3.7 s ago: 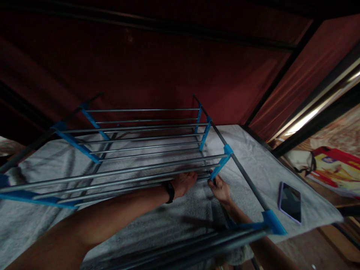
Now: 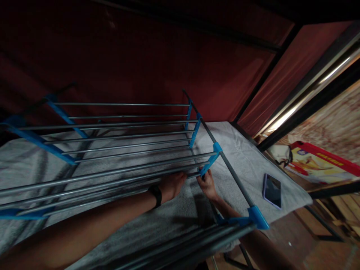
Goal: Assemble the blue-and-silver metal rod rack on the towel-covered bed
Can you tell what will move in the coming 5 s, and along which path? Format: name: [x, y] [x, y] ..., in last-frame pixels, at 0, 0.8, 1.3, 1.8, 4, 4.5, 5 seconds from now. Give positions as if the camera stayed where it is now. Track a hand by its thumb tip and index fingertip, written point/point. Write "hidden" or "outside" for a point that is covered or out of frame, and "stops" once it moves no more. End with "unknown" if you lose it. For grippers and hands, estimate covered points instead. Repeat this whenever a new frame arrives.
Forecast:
left hand: [182, 183]/[187, 182] [193, 176]/[197, 170] [193, 174]/[198, 170] [195, 173]/[200, 169] [183, 195]/[187, 192] unknown

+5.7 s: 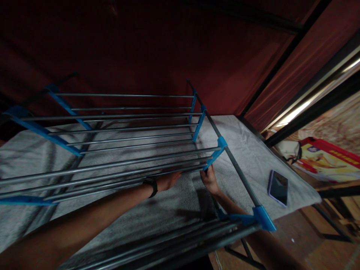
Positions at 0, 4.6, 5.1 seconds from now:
blue-and-silver metal rod rack: [139, 154] [148, 164] [145, 168]
left hand: [181, 176]/[188, 171] [77, 217]/[79, 207] [72, 215]/[76, 209]
right hand: [202, 170]/[202, 163] [115, 202]/[117, 196] [112, 202]/[115, 197]

